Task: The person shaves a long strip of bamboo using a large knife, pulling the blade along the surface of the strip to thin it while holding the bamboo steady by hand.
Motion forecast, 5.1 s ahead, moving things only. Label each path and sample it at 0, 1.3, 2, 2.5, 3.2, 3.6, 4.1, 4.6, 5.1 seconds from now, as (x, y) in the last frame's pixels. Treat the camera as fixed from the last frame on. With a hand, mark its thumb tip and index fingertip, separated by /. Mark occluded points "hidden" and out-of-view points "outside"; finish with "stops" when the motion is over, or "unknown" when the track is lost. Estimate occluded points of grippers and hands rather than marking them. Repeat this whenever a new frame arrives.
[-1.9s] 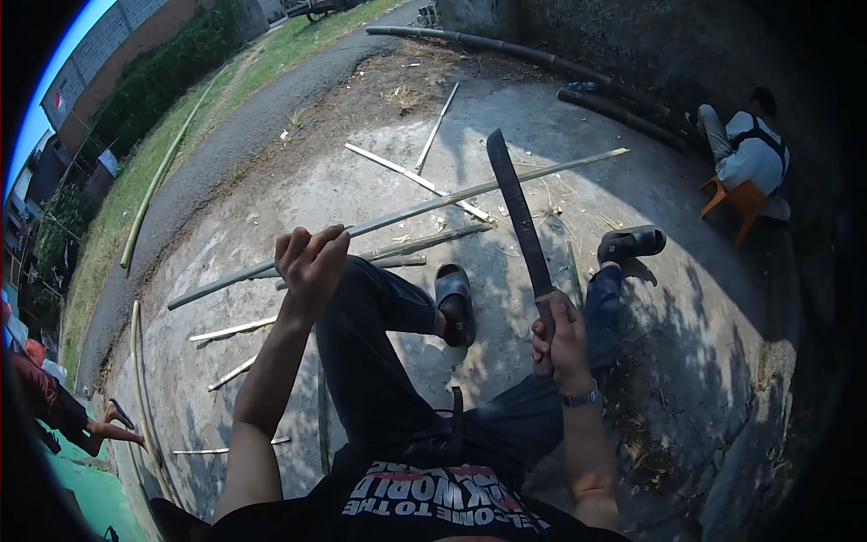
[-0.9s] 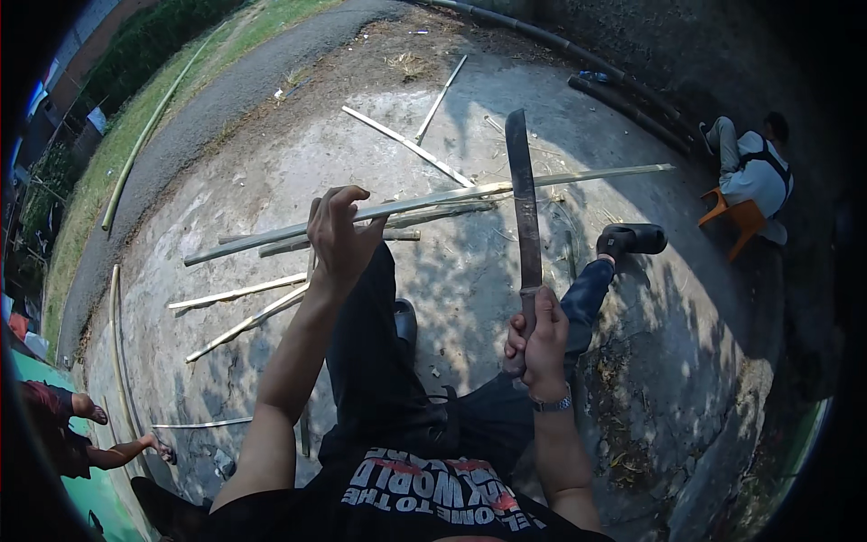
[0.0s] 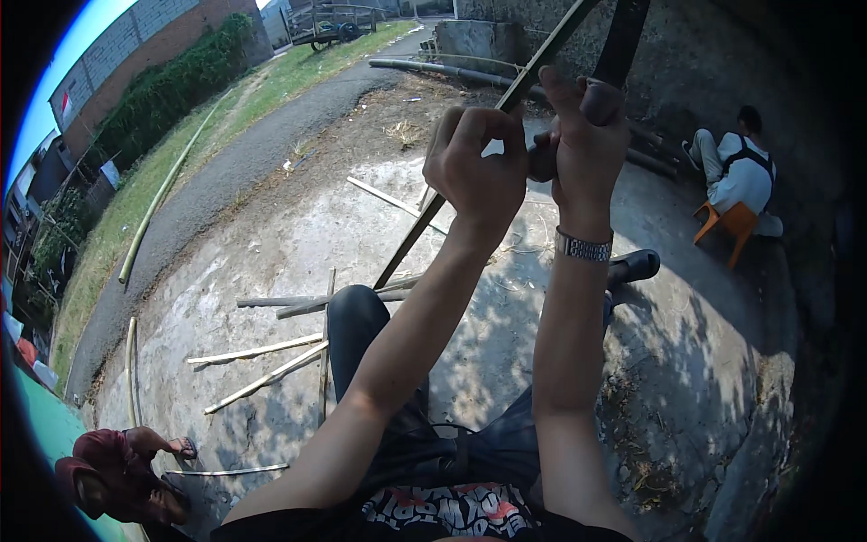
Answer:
large machete knife: (612, 61) (493, 224) (454, 316) (450, 333) (442, 338) (437, 331) (440, 334) (439, 326) (470, 312)
thin bamboo strip: (490, 115) (334, 243) (392, 234) (376, 238) (374, 241) (378, 242) (366, 246) (348, 248) (369, 246)
left hand: (519, 113)/(509, 126) (262, 190)/(284, 183) (379, 230)/(410, 244) (357, 230)/(383, 244) (352, 237)/(380, 246) (349, 229)/(379, 241) (334, 232)/(365, 240) (315, 228)/(345, 237) (320, 212)/(346, 223)
right hand: (556, 78)/(580, 108) (503, 293)/(507, 290) (460, 370)/(463, 374) (456, 364)/(461, 374) (451, 376)/(458, 382) (454, 379)/(459, 385) (451, 372)/(458, 380) (444, 350)/(453, 361) (468, 348)/(469, 360)

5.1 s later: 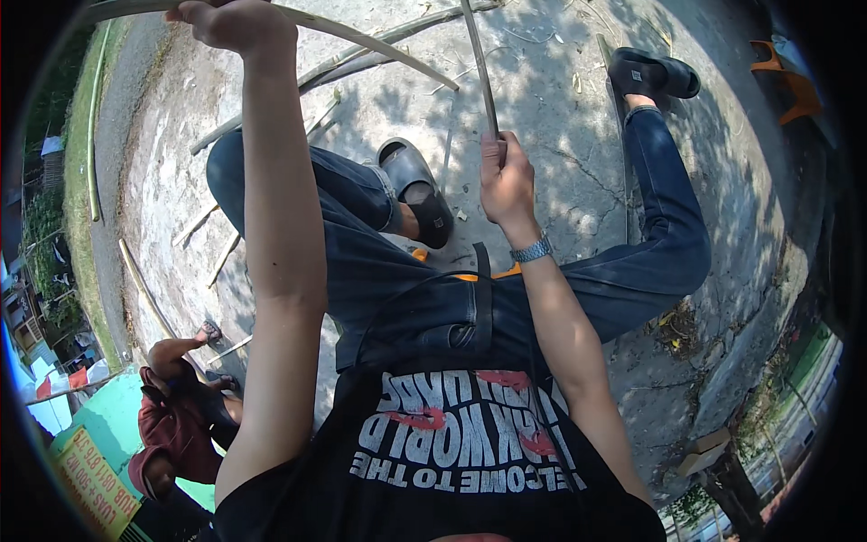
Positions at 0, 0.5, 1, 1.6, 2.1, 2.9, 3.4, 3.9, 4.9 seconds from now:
large machete knife: (484, 79) (474, 64) (463, 92) (421, 77) (456, 112) (479, 135) (468, 110) (481, 152) (483, 145)
thin bamboo strip: (278, 14) (312, 7) (257, 18) (264, 27) (251, 48) outside (279, 29) (280, 29) (278, 42)
left hand: (169, 16)/(225, 2) outside (208, 10)/(250, 6) (206, 24)/(255, 23) (218, 39)/(247, 44) outside outside (196, 8)/(236, 16) (185, 27)/(233, 19)
right hand: (486, 135)/(488, 150) (476, 130)/(473, 147) (472, 156)/(479, 168) (458, 170)/(469, 179) (467, 156)/(478, 164) (482, 173)/(490, 181) (477, 163)/(482, 172) (482, 171)/(489, 185) (494, 175)/(496, 195)

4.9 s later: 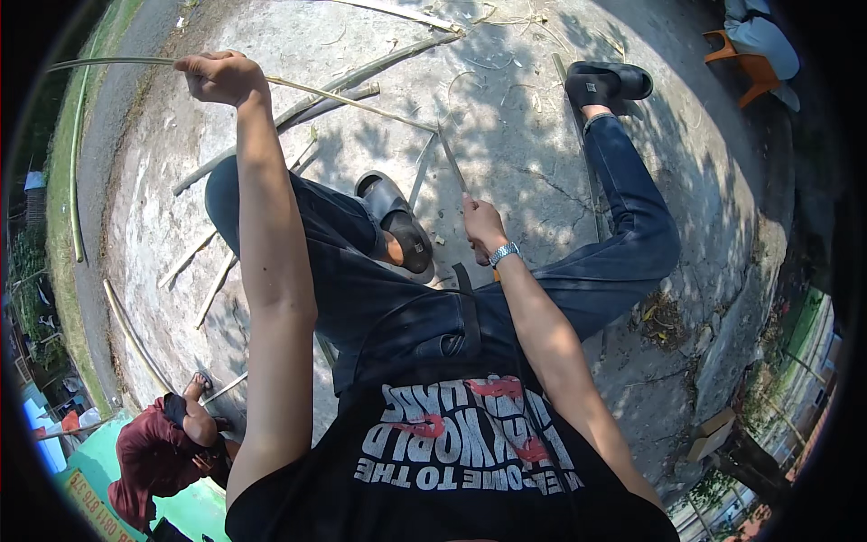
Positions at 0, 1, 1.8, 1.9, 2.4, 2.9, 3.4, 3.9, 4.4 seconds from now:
large machete knife: (454, 165) (449, 159) (486, 155) (488, 155) (519, 162) (481, 157) (471, 142) (478, 177) outside
thin bamboo strip: (257, 77) (239, 75) (32, 212) (47, 194) (224, 23) (450, 34) (598, 99) (630, 119) (630, 119)
wide bamboo strip: (332, 88) (332, 88) (332, 88) (332, 88) (332, 88) (332, 88) (332, 88) (350, 81) outside
right hand: (466, 193)/(470, 212) (462, 194)/(470, 208) (484, 175)/(482, 192) (484, 173)/(485, 189) (503, 188)/(503, 207) (480, 207)/(482, 221) (460, 212)/(461, 224) (465, 214)/(462, 227) (700, 97)/(652, 70)

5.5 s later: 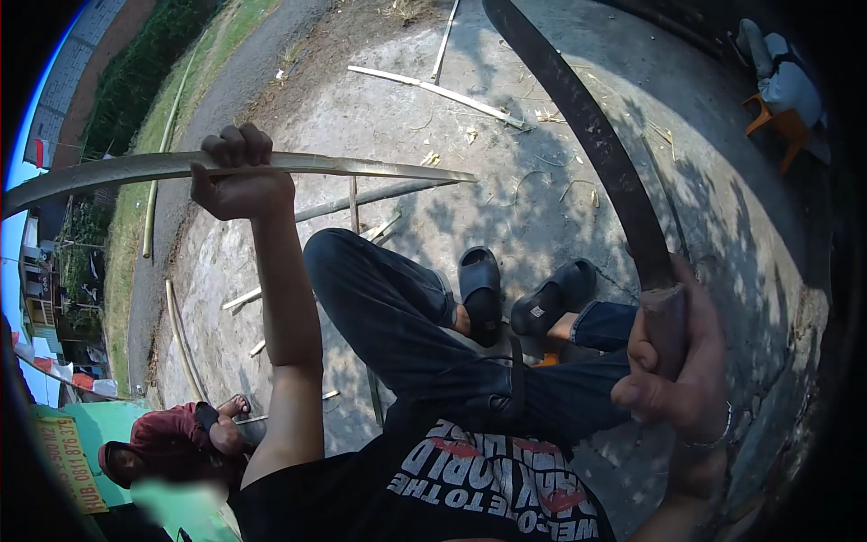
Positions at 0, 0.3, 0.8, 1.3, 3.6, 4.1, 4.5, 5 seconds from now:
large machete knife: (612, 163) (560, 205) (529, 200) (558, 148) (524, 186) (527, 196) (543, 171) (490, 201)
wide bamboo strip: (244, 163) (353, 157) (357, 148) (407, 75) hidden hidden hidden (420, 104)
left hand: (188, 161)/(227, 158) (328, 154)/(365, 158) (308, 133)/(364, 141) (370, 24)/(395, 75) unknown
right hand: (636, 309)/(627, 290) (561, 290)/(570, 283) (546, 271)/(548, 287) (553, 239)/(550, 254) (515, 247)/(521, 258) (522, 256)/(529, 273) (529, 221)/(534, 236) (496, 263)/(505, 270)

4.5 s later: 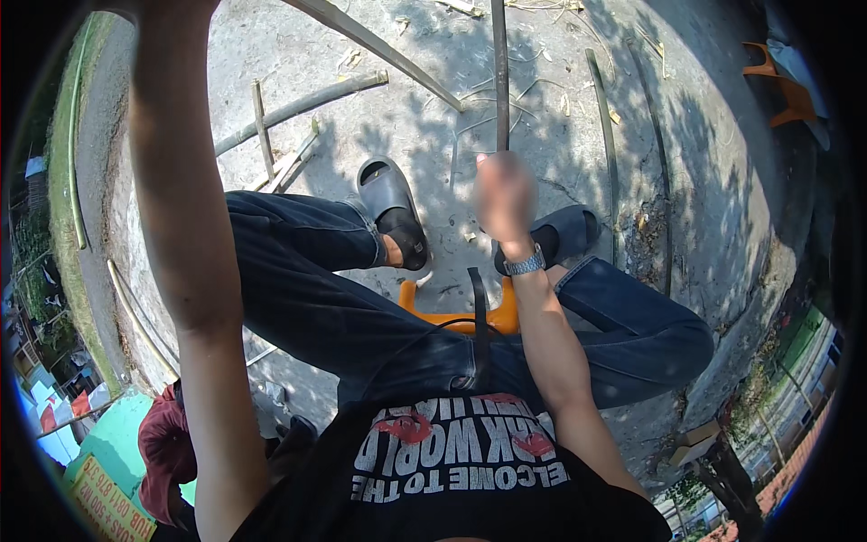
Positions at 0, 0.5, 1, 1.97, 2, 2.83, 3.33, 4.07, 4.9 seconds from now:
large machete knife: (501, 84) (426, 133) (473, 162) (476, 127) (477, 117) (437, 164) (443, 147) (462, 187) (475, 201)
wide bamboo strip: hidden (294, 19) (243, 24) (251, 17) (258, 12) (226, 81) (218, 65) (219, 70) (236, 74)
right hand: (482, 154)/(488, 168) (440, 220)/(452, 225) (467, 206)/(477, 213) (465, 194)/(472, 207) (461, 191)/(469, 203) (440, 219)/(452, 223) (451, 206)/(458, 216) (461, 222)/(470, 232) (462, 233)/(470, 249)

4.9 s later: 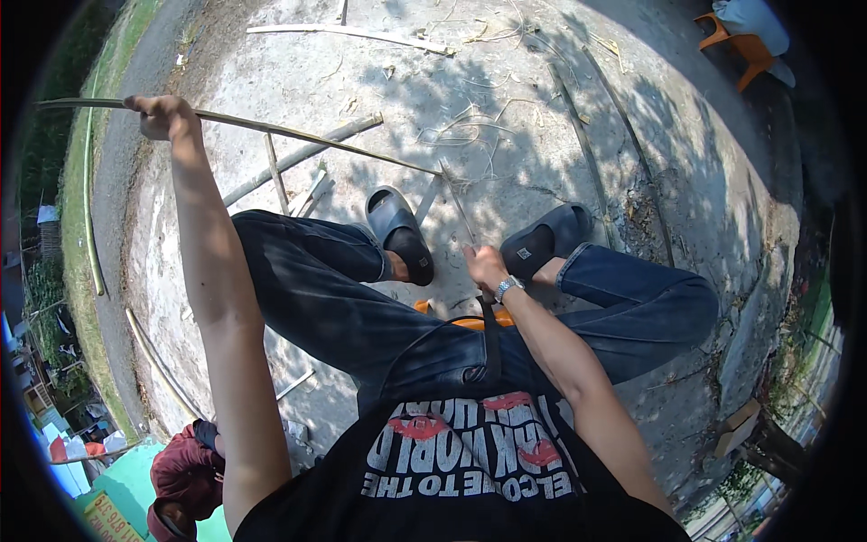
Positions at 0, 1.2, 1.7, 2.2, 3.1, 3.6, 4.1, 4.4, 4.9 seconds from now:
large machete knife: (459, 210) (432, 176) (379, 113) (393, 144) (392, 134) (410, 153) (410, 163) (401, 98) (403, 139)
wide bamboo strip: (230, 119) (204, 99) (207, 77) (230, 49) (249, 51) (251, 43) (245, 51) (233, 72) (251, 67)
left hand: (114, 110)/(118, 109) (82, 97)/(127, 74) (71, 80)/(138, 72) (84, 45)/(162, 39) unknown
right hand: (452, 242)/(463, 257) (442, 201)/(451, 223) (416, 198)/(423, 217) (435, 202)/(441, 221) (429, 200)/(440, 219) (440, 201)/(449, 215) (430, 194)/(435, 213) (417, 181)/(421, 199) (426, 196)/(433, 223)

